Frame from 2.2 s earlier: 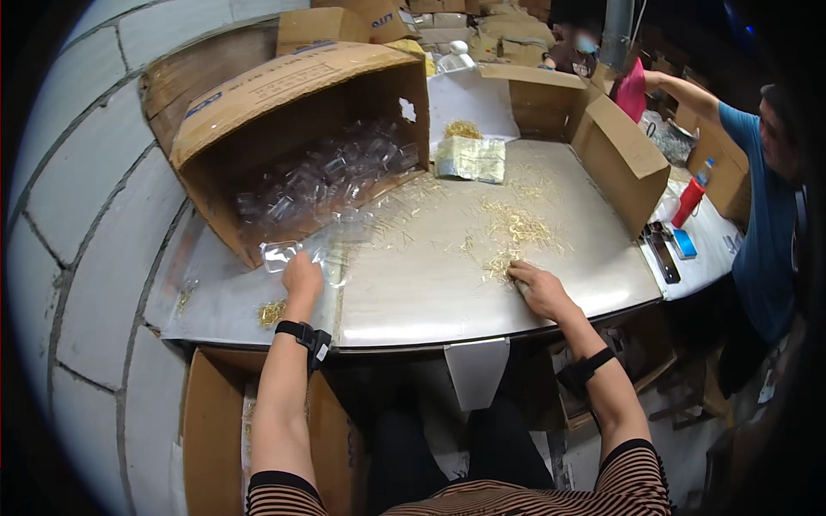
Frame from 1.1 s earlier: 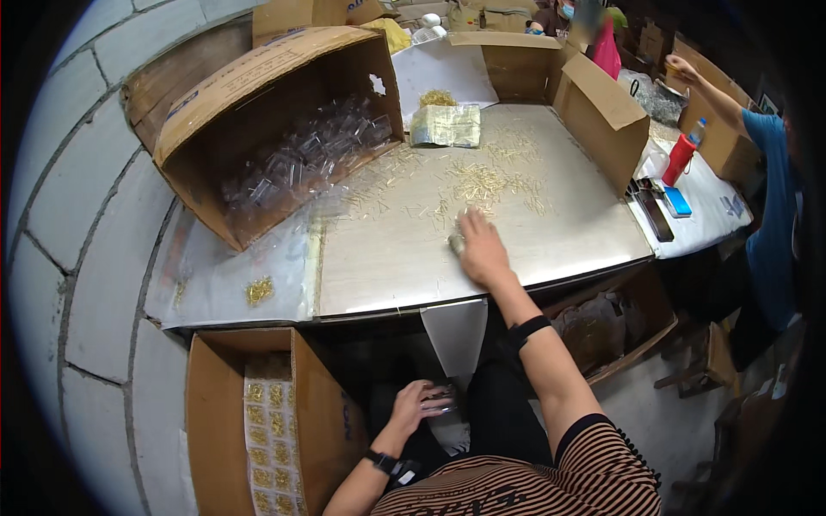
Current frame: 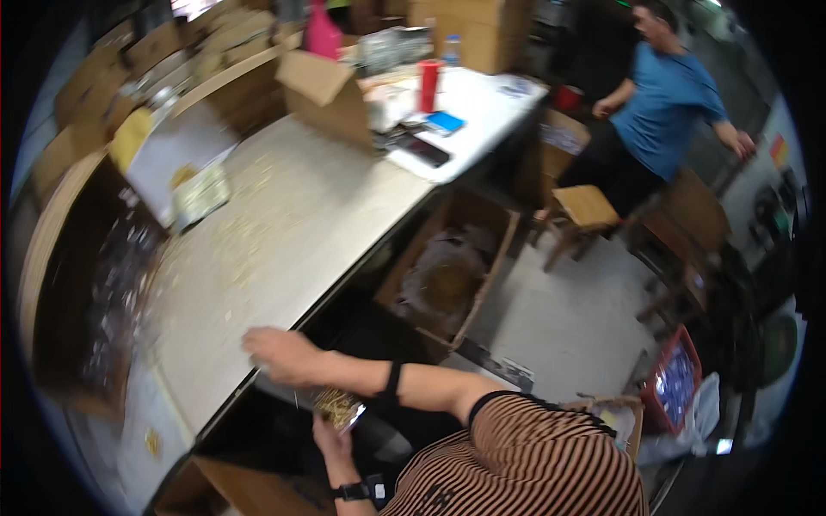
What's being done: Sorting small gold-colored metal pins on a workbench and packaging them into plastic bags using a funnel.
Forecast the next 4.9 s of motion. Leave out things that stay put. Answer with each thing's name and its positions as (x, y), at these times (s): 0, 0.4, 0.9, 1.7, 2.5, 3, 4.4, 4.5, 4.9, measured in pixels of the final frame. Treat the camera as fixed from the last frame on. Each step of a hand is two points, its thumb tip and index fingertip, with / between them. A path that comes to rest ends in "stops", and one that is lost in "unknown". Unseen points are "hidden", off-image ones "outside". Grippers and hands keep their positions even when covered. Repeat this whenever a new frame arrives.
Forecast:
clear plastic pin box: (339, 409) (341, 411) (346, 421) (355, 440) (348, 429) (343, 428) (366, 428) (364, 424) (360, 419)
left hand: (319, 406)/(329, 394) (320, 407)/(327, 394) (321, 404)/(332, 390) (331, 420)/(340, 406) (322, 415)/(337, 398) (316, 418)/(329, 406) (339, 415)/(348, 411) (341, 417)/(349, 411) (338, 416)/(347, 402)
right hand: (268, 360)/(252, 341) (285, 375)/(269, 353) (344, 418)/(332, 409) (354, 435)/(332, 418) (357, 426)/(336, 406) (364, 437)/(338, 416) (356, 407)/(348, 402) (358, 401)/(352, 396) (377, 405)/(358, 394)

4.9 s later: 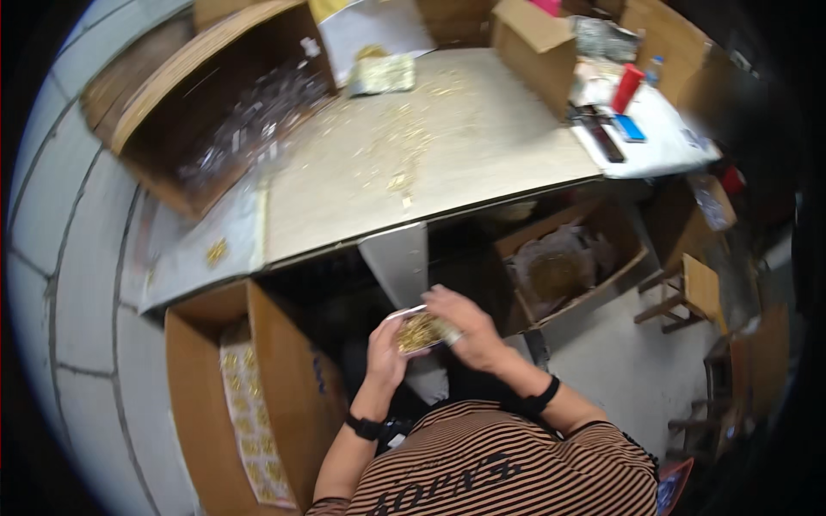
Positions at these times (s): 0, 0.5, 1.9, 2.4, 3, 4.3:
clear plastic pin box: (417, 332) (411, 339) (392, 338) (385, 331) hidden (180, 270)
left hand: (397, 320)/(413, 312) (400, 328)/(405, 321) (378, 321)/(388, 315) (383, 322)/(384, 311) (352, 316)/(390, 303) (167, 269)/(174, 270)
right hand: (441, 325)/(431, 307) (425, 323)/(420, 314) (417, 360)/(398, 330) (411, 353)/(395, 326) (370, 345)/(361, 306) (465, 266)/(453, 250)

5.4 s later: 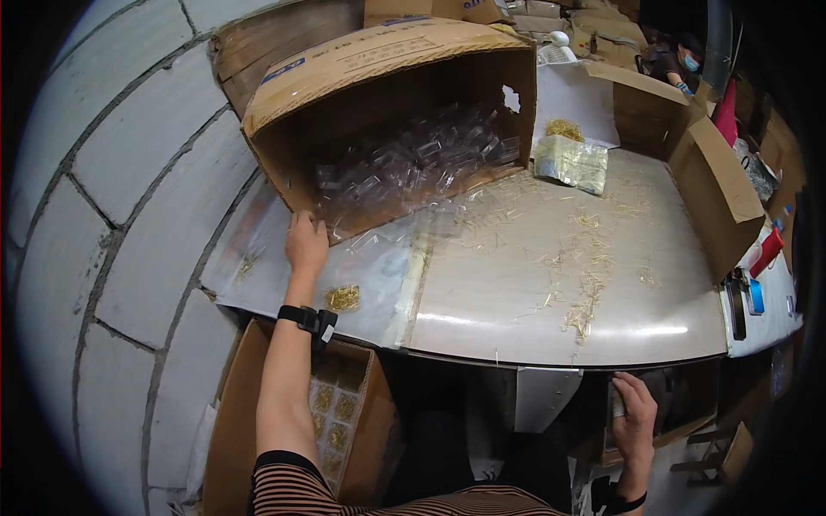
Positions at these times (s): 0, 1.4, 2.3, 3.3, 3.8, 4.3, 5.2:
clear plastic pin box: hidden (460, 429) (522, 436) (512, 435) (516, 434) (520, 432) (508, 458)
pile of small gold pins: (583, 271) (581, 290) (527, 418) hidden hidden hidden hidden
left hand: (320, 223)/(312, 220) (450, 426)/(449, 416) (509, 417)/(529, 419) (502, 411)/(515, 416) (505, 409)/(520, 411) (510, 410)/(525, 411) (502, 432)/(512, 432)
right hand: (622, 399)/(619, 381) (586, 276)/(588, 261) (587, 417)/(586, 403) (516, 322)/(510, 303) (537, 328)/(531, 309) (548, 407)/(538, 384) (508, 475)/(522, 439)

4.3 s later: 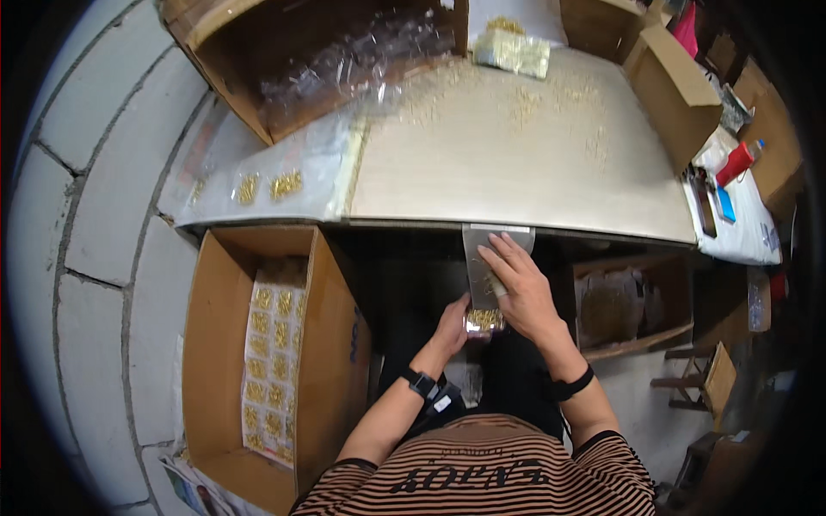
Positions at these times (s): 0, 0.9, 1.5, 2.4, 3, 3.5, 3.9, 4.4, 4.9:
clear plastic pin box: (484, 320) (472, 345) (470, 338) (462, 313) (458, 305) (444, 297) (439, 291) (439, 275) (404, 206)
left hand: (469, 294)/(486, 297) (461, 314)/(473, 315) (458, 319)/(470, 315) (456, 299)/(463, 295) (443, 287)/(457, 287) (434, 276)/(448, 276) (431, 273)/(443, 272) (415, 256)/(436, 257) (385, 196)/(395, 197)
right hand: (503, 278)/(487, 250) (473, 359)/(480, 314) (503, 327)/(503, 307) (488, 305)/(487, 303) (468, 332)/(458, 302) (465, 326)/(454, 296) (462, 322)/(447, 288) (473, 292)/(469, 255) (517, 265)/(521, 231)

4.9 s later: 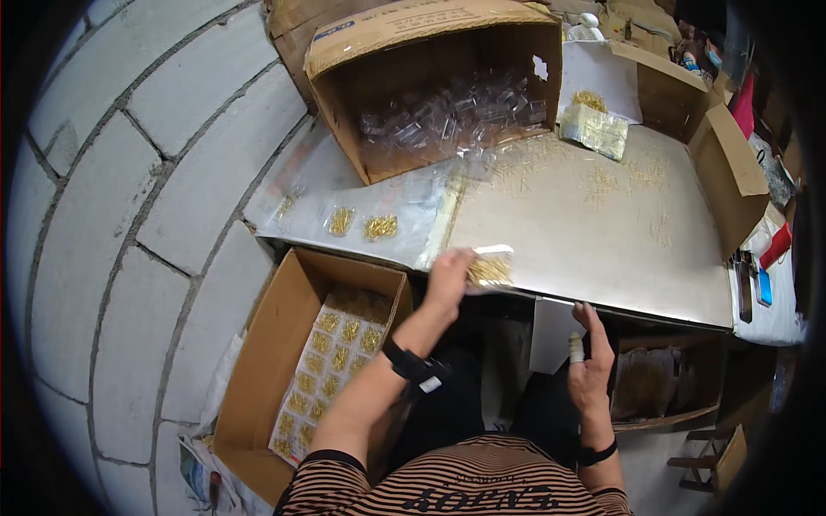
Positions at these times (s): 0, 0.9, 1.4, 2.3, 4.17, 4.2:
clear plastic pin box: (489, 268) (433, 236) stops
clear plastic pin box: hidden hidden (445, 202) (496, 376) (510, 382) (510, 380)
left hand: (469, 253)/(478, 256) (405, 189)/(394, 186) (455, 204)/(450, 198) (487, 361)/(497, 363) (516, 372)/(521, 373) (517, 371)/(520, 372)
right hand: (576, 336)/(585, 306) (602, 185)/(614, 172) (543, 195)/(547, 182) (654, 227)/(663, 217) (555, 164)/(562, 145) (553, 162)/(560, 143)

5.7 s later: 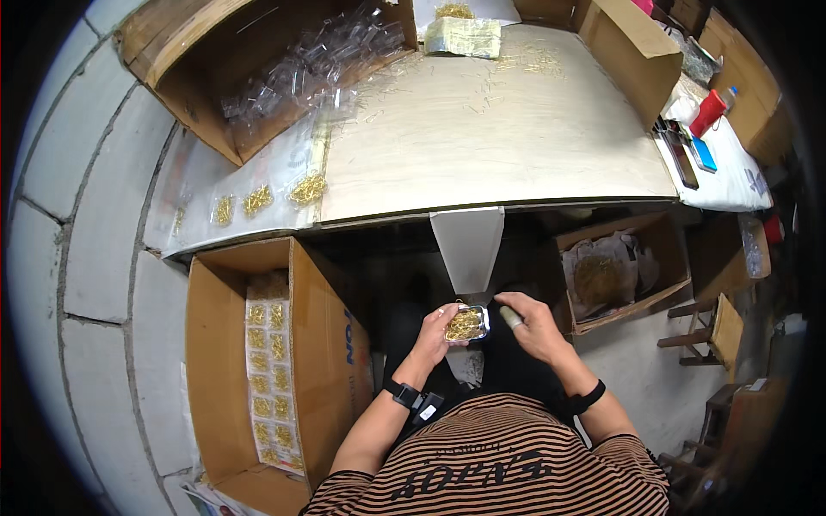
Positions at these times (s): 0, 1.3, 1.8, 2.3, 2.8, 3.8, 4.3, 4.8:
clear plastic pin box: (466, 324) (456, 313) (457, 299) (250, 202) stops
clear plastic pin box: hidden hidden hidden hidden hidden (345, 83) (404, 133) (406, 126)
left hand: (455, 305)/(466, 306) (438, 293)/(452, 286) (432, 282)/(452, 280) (228, 194)/(235, 196) (232, 178)/(226, 177) (336, 79)/(341, 77) (403, 145)/(405, 140) (407, 146)/(393, 139)
right hand: (508, 313)/(500, 296) (472, 332)/(465, 302) (466, 333)/(452, 301) (500, 291)/(490, 263) (520, 181)/(506, 163) (348, 113)/(347, 98) (465, 129)/(448, 109) (461, 114)/(463, 93)

